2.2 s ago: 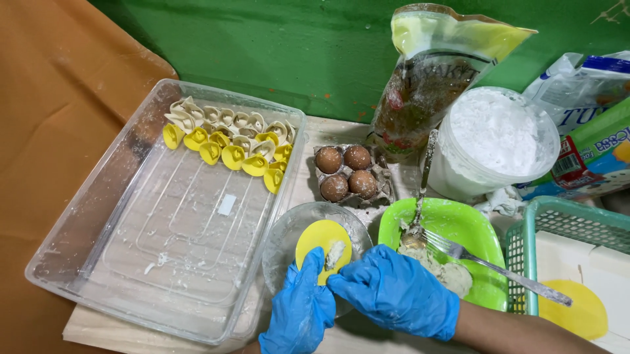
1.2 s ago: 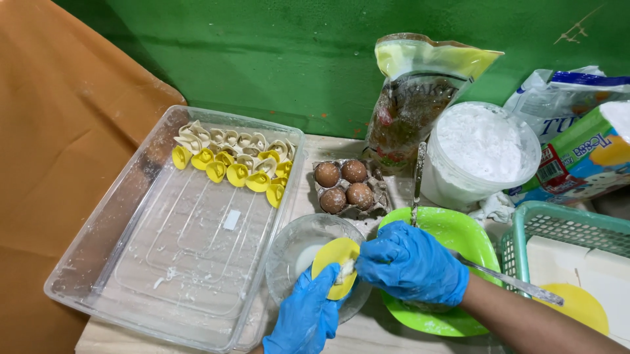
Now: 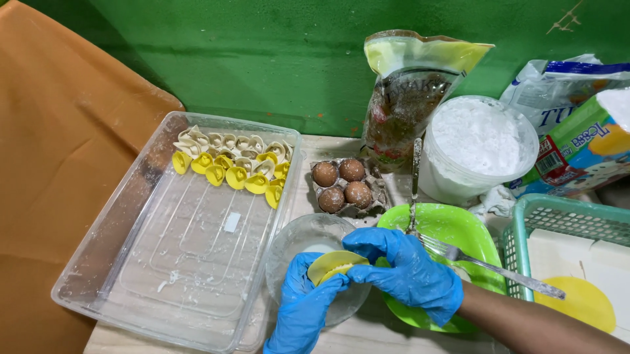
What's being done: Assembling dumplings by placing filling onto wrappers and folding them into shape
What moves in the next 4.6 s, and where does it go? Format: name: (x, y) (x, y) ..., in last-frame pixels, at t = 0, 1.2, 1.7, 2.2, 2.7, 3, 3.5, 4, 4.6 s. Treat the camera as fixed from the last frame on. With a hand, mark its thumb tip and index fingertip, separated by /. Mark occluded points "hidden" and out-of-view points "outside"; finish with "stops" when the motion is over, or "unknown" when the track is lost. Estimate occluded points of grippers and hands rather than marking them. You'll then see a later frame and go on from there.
yellow dumpling wrapper with filling: (337, 267) (344, 282) (345, 261) (341, 278) (333, 267) (330, 276) (334, 278) (340, 283) (326, 264)
left hand: (343, 275)/(329, 257) (350, 284)/(345, 280) (350, 275)/(348, 254) (350, 274)/(348, 269) (334, 271)/(323, 251) (327, 267)/(319, 256) (325, 264)/(324, 256) (342, 273)/(341, 262) (319, 257)/(321, 238)
right hand: (352, 274)/(347, 240) (352, 283)/(347, 278) (356, 259)/(352, 248) (358, 259)/(345, 245) (347, 281)/(341, 250) (347, 280)/(337, 264) (348, 284)/(341, 262) (350, 285)/(350, 269) (351, 261)/(333, 248)

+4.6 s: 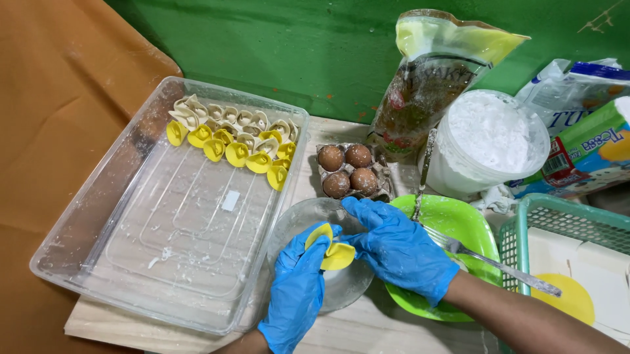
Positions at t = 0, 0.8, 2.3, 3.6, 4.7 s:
yellow dumpling wrapper with filling: (330, 249) (350, 266) (351, 272) (263, 273) (214, 143)
left hand: (323, 241)/(325, 222) (341, 253)/(347, 233) (349, 265)/(359, 253) (283, 276)/(288, 250) (197, 138)/(195, 133)
right hand: (356, 247)/(337, 233) (354, 250)/(351, 260) (351, 247)/(325, 253) (283, 258)/(259, 252) (227, 176)/(221, 148)

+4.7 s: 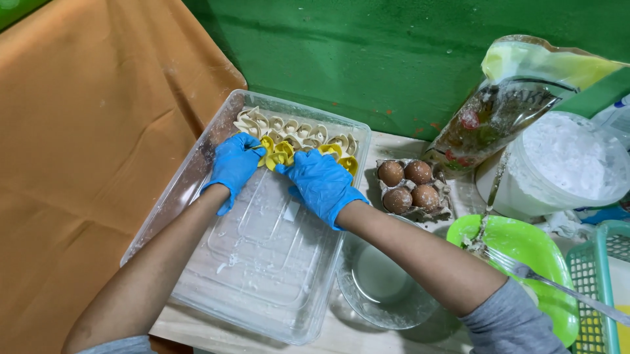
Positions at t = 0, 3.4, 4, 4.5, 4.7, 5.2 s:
round yellow dumpling wrapper: hidden outside outside outside outside (530, 286)
left hand: (263, 149)/(260, 144) outside/(489, 349) outside/(498, 349) outside/(501, 348) outside/(516, 348) outside/(506, 320)
right hand: (288, 187)/(285, 159) (624, 352)/(616, 347) outside/(623, 348) outside outside (528, 267)/(520, 244)

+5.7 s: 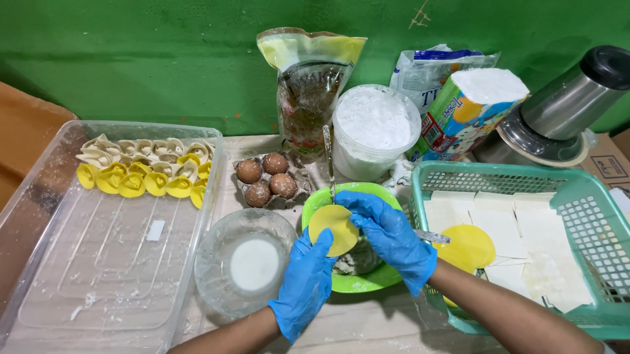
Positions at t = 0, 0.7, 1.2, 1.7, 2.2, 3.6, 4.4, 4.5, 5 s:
round yellow dumpling wrapper: (333, 230) (324, 227) (325, 228) (325, 228) (321, 228) (319, 235) (318, 240) (318, 239) (321, 231)
metal fork: (421, 235) (380, 209) (393, 215) (387, 214) (389, 207) (383, 199) (374, 207) (377, 212) (387, 215)
green bowl of filling: (355, 237) (355, 237) (355, 237) (346, 225) (346, 224) (349, 228) (352, 242) (353, 248) (351, 237)
left hand: (327, 229)/(331, 209) (315, 232)/(305, 207) (317, 232)/(310, 207) (319, 233)/(314, 208) (312, 233)/(306, 209) (307, 239)/(302, 218) (306, 244)/(297, 223) (310, 246)/(297, 223) (317, 240)/(303, 214)
right hand: (357, 219)/(345, 195) (400, 217)/(383, 207) (376, 227)/(377, 222) (391, 212)/(388, 216) (383, 203)/(382, 196) (375, 207)/(371, 177) (369, 215)/(359, 186) (369, 220)/(360, 190) (386, 221)/(390, 227)

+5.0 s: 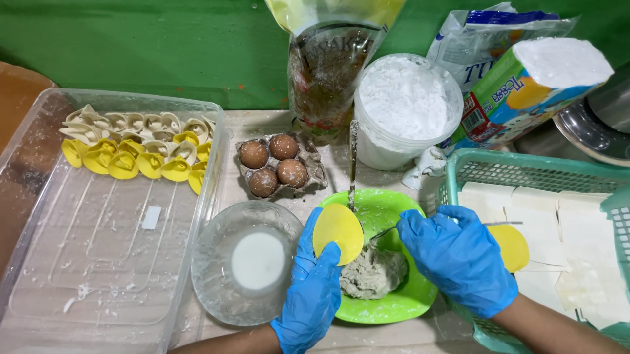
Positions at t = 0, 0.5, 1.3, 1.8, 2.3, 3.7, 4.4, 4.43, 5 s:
round yellow dumpling wrapper: (338, 235) (341, 236) (337, 235) (355, 259) (344, 245) (340, 246) (329, 231) (329, 231) (344, 246)
metal fork: (418, 225) (416, 227) (423, 219) (422, 222) (428, 224) (440, 253) (414, 260) (414, 260) (403, 259)
green bowl of filling: (376, 256) (376, 256) (376, 256) (377, 249) (383, 256) (384, 266) (406, 281) stops
left hand: (333, 247)/(317, 212) (337, 246)/(325, 211) (331, 244)/(323, 211) (339, 259)/(329, 228) (332, 258)/(324, 227) (326, 256)/(319, 223) (315, 240)/(306, 208) (313, 239)/(304, 207) (329, 251)/(323, 218)
right hand: (413, 226)/(416, 233) (406, 232)/(404, 250) (413, 208)/(420, 231) (417, 205)/(394, 182) (423, 212)/(427, 221) (457, 209)/(449, 215) (425, 297)/(408, 258) (424, 298)/(408, 258) (415, 283)/(407, 268)

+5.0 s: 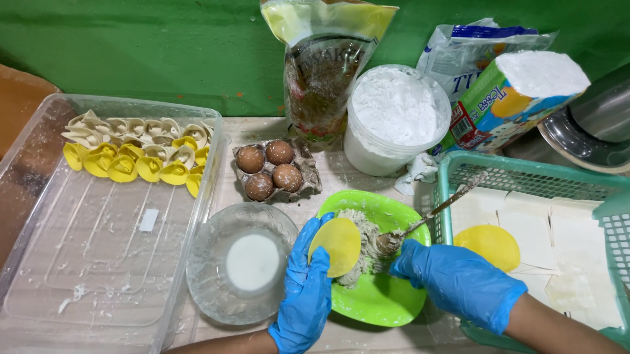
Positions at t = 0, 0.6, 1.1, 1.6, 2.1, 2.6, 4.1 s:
round yellow dumpling wrapper: (335, 247) (332, 236) (333, 238) (333, 239) (335, 243) (322, 229) (327, 227)
metal fork: (394, 262) (409, 228) (403, 238) (423, 218) (407, 225) (412, 219) (418, 244)
left hand: (320, 252)/(315, 220) (319, 245)/(313, 215) (320, 245)/(318, 214) (317, 244)/(314, 212) (317, 243)/(320, 216) (310, 235)/(305, 209) (316, 235)/(323, 217)
right hand: (405, 284)/(398, 271) (389, 240)/(389, 246) (382, 256)/(397, 258) (391, 246)/(411, 249) (388, 252)/(399, 254) (393, 253)/(406, 254) (407, 282)/(400, 283)

